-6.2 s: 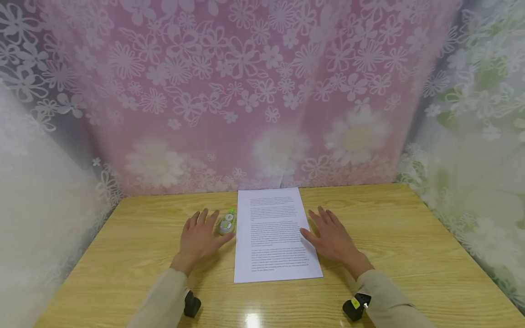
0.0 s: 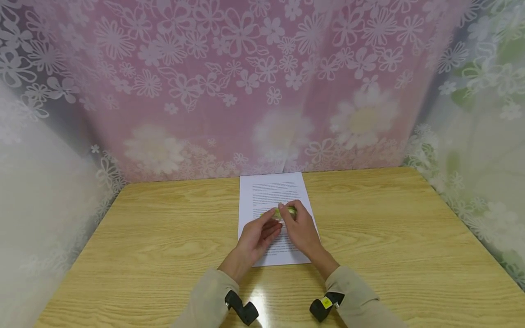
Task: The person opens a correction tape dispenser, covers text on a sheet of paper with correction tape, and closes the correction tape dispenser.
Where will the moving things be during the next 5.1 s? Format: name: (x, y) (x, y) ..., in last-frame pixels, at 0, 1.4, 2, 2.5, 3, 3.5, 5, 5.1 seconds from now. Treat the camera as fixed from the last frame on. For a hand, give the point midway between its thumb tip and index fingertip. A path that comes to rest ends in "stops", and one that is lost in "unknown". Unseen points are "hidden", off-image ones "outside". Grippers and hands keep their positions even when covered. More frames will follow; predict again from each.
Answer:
green correction tape dispenser: (284, 213) (286, 211) (286, 212) (286, 213) (285, 216) (290, 213) (297, 216) (297, 216)
left hand: (281, 213) (278, 217) (281, 223) (286, 227) (289, 225) (279, 220) (253, 200) (253, 200)
right hand: (287, 206) (302, 201) (302, 203) (300, 205) (299, 207) (300, 204) (307, 209) (308, 209)

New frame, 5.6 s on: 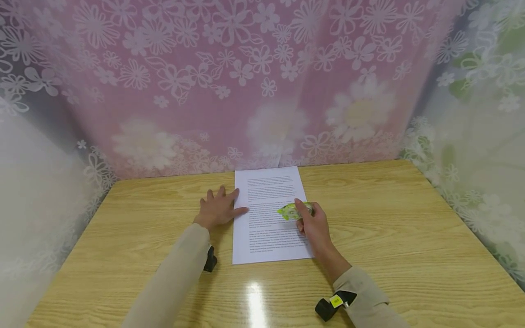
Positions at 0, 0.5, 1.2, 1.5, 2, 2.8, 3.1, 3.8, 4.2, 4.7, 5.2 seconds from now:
green correction tape dispenser: (294, 211) (298, 208) (306, 199) (305, 189) (294, 180) (264, 174) (263, 177) stops
right hand: (304, 204) (309, 201) (316, 193) (315, 182) (303, 174) (265, 170) (264, 172) (261, 175) stops

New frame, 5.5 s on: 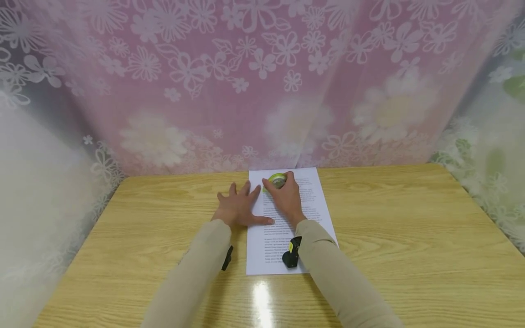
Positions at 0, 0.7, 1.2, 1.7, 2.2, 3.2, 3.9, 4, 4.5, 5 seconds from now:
green correction tape dispenser: (276, 181) (276, 181) (277, 181) (277, 181) (278, 181) (282, 180) (286, 180) (286, 180) (290, 180) (293, 180)
right hand: (277, 178) (278, 179) (278, 178) (279, 178) (281, 178) (285, 177) (289, 177) (289, 177) (292, 178) (296, 177)

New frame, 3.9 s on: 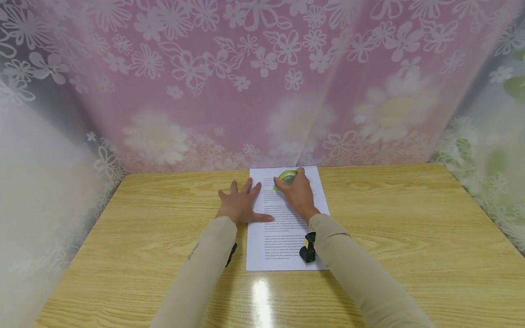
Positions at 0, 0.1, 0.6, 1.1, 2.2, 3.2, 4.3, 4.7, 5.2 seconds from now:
green correction tape dispenser: (286, 178) (286, 178) (290, 178) (294, 178) (301, 178) (308, 178) (314, 178) (317, 177) (322, 178)
right hand: (289, 176) (289, 175) (293, 176) (296, 175) (304, 175) (312, 173) (316, 174) (319, 174) (324, 175)

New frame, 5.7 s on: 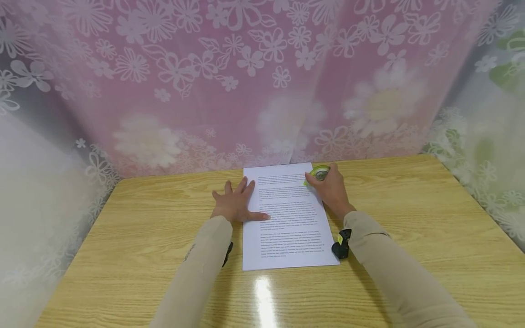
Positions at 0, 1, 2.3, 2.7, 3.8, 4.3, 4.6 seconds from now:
green correction tape dispenser: (318, 174) (325, 175) (321, 174) (322, 173) (331, 171) (291, 177) (270, 176)
right hand: (321, 170) (327, 170) (323, 168) (324, 168) (333, 165) (293, 171) (273, 172)

